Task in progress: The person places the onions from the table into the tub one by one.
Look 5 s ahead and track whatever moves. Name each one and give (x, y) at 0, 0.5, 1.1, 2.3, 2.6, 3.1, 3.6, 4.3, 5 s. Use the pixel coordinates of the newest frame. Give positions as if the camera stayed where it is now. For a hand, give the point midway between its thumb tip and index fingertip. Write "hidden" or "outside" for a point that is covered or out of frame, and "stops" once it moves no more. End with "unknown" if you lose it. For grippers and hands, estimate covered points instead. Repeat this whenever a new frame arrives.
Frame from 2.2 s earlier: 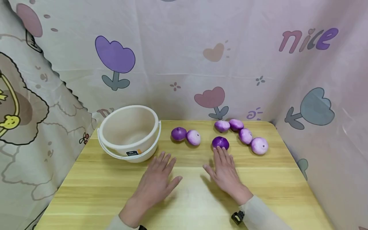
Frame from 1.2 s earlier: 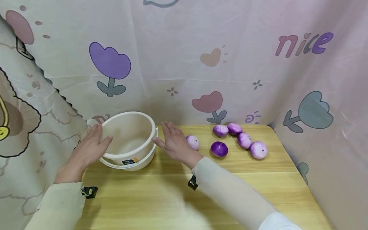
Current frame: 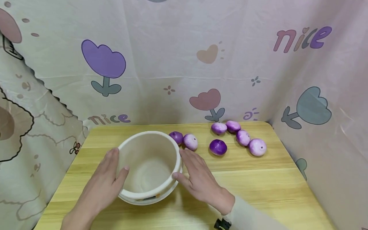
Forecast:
purple onion: (190, 142) (190, 142) (190, 142) (193, 138) (202, 132) (201, 128) (190, 119) (149, 132) (149, 140)
right hand: (172, 162) (179, 162) (196, 136) (190, 139) (200, 132) (200, 128) (190, 119) (151, 131) (148, 138)

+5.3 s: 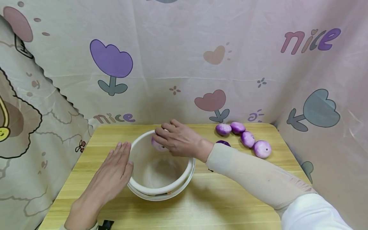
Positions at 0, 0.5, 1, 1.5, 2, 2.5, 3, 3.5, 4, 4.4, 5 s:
purple onion: (160, 142) (159, 149) (171, 176) stops
purple onion: (183, 136) (183, 136) (183, 136) (183, 136) (183, 136) (183, 136) (183, 136) (185, 135) (186, 135) (197, 133) (202, 129)
right hand: (155, 141) (157, 142) (161, 136) (178, 126) (200, 120) (208, 126) (187, 132) (174, 139) (182, 135) (194, 132) (201, 131)

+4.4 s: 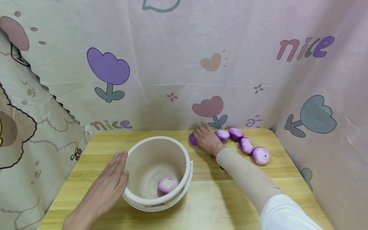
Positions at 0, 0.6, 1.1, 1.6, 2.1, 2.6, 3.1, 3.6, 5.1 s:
purple onion: (195, 139) (200, 135) (204, 132) (205, 133) (204, 135) (197, 139) (171, 142) (162, 151) (162, 169)
right hand: (192, 137) (199, 136) (204, 133) (205, 133) (204, 135) (197, 137) (170, 142) (161, 152) (165, 150)

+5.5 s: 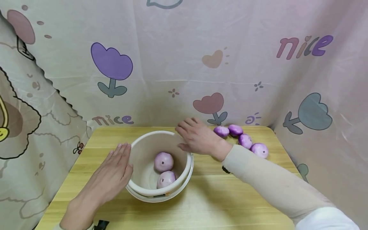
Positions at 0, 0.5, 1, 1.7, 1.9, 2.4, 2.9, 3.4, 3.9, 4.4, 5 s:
purple onion: (220, 152) (220, 152) (220, 152) (220, 151) (220, 153) (222, 148) (226, 141) (227, 139) (224, 136) (217, 130) (191, 121)
right hand: (174, 138) (210, 132) (220, 145) (218, 152) (218, 154) (219, 149) (224, 142) (224, 140) (220, 137) (214, 131) (188, 122)

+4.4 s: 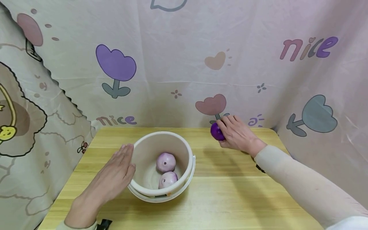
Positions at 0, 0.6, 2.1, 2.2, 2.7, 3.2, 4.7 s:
purple onion: (219, 131) (193, 122) (162, 144) (154, 154) (151, 175) stops
right hand: (216, 132) (190, 122) (159, 144) (160, 143) (165, 140) (188, 133) (262, 155)

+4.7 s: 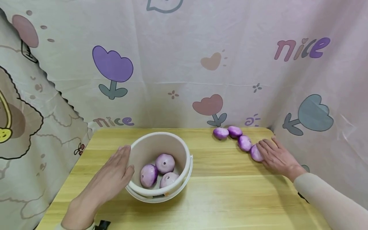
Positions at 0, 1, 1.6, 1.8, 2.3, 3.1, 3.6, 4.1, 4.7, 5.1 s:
purple onion: (258, 153) (262, 154) (255, 148) (251, 146) (235, 142) (200, 130) (174, 129) (164, 142) (167, 146) (172, 163)
right hand: (259, 154) (261, 155) (253, 149) (248, 146) (233, 142) (199, 130) (171, 128) (159, 144) (163, 147) (167, 148)

